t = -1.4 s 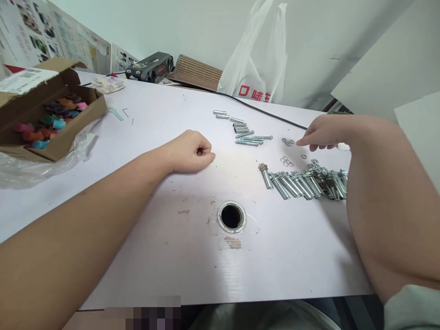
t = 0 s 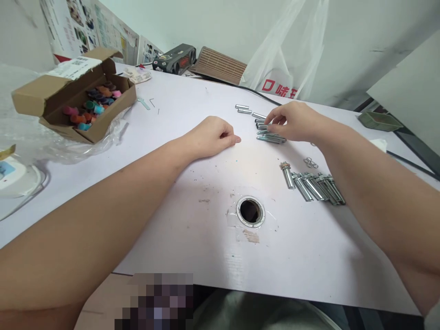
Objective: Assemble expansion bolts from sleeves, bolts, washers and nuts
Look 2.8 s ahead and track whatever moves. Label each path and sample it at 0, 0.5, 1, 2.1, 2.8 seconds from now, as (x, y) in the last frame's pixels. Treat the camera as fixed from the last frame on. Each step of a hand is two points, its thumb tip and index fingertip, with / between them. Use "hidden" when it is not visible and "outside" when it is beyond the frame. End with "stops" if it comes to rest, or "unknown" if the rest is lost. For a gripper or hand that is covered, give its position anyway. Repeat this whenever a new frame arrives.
silver threaded bolt: (271, 137) (269, 138) (273, 106) (231, 121) (228, 126)
silver threaded bolt: (269, 140) (269, 140) (269, 140) hidden (267, 158)
left hand: (238, 141)/(229, 148) (235, 142)/(227, 149) (240, 145)/(236, 144) (229, 131)/(234, 128) (226, 140)/(227, 136)
right hand: (271, 130)/(266, 129) (261, 137)/(261, 135) (271, 104)/(276, 103) unknown

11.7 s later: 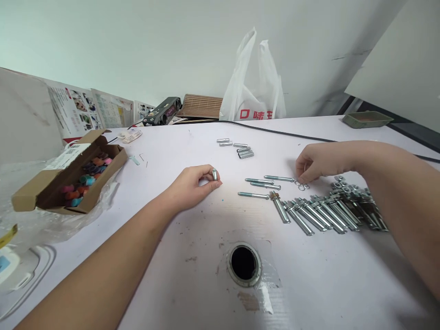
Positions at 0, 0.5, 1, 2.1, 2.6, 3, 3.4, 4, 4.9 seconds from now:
silver metal sleeve: (246, 155) (246, 155) (245, 155) (217, 174) (217, 174) (218, 174) (218, 175) (217, 178) (217, 183)
right hand: (303, 179)/(305, 177) (267, 157)/(274, 157) (252, 160)/(246, 158) (224, 165)/(225, 165) unknown

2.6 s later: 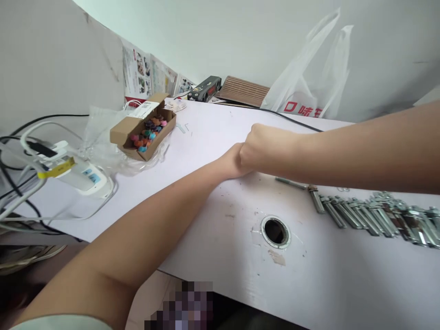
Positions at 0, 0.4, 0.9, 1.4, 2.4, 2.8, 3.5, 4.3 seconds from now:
silver metal sleeve: (263, 155) (264, 155) (265, 155) (261, 159) (262, 163) (263, 164) (258, 159) (258, 157)

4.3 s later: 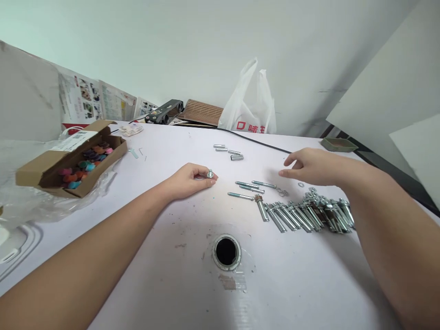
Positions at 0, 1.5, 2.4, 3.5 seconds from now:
right hand: (281, 173)/(286, 170) (213, 178)/(209, 181) (213, 167)/(238, 190) unknown

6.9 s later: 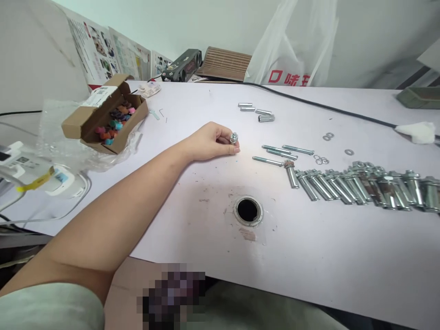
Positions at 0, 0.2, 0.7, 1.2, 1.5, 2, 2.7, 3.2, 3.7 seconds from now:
silver threaded bolt: (233, 138) (232, 137) (234, 139) (241, 137) (255, 131) (329, 185) (310, 184) hidden hidden
silver threaded bolt: (268, 161) (268, 161) (268, 161) (268, 161) (268, 161) (268, 161) (268, 161) (244, 146) (259, 137)
silver metal sleeve: (232, 140) (231, 139) (232, 140) (240, 139) (255, 133) (330, 188) (312, 187) hidden hidden
small steel washer: (234, 138) (233, 136) (234, 138) (242, 136) (255, 129) (280, 151) (307, 175) hidden hidden
silver hex nut: (234, 137) (233, 134) (235, 137) (243, 135) (256, 128) (280, 149) (305, 172) hidden hidden
left hand: (241, 154)/(237, 149) (240, 155)/(237, 150) (241, 154)/(237, 151) (255, 152)/(247, 150) (278, 145)/(267, 143) (265, 156)/(262, 141) (253, 162)/(257, 157) (247, 138)/(251, 139) (262, 140)/(265, 138)

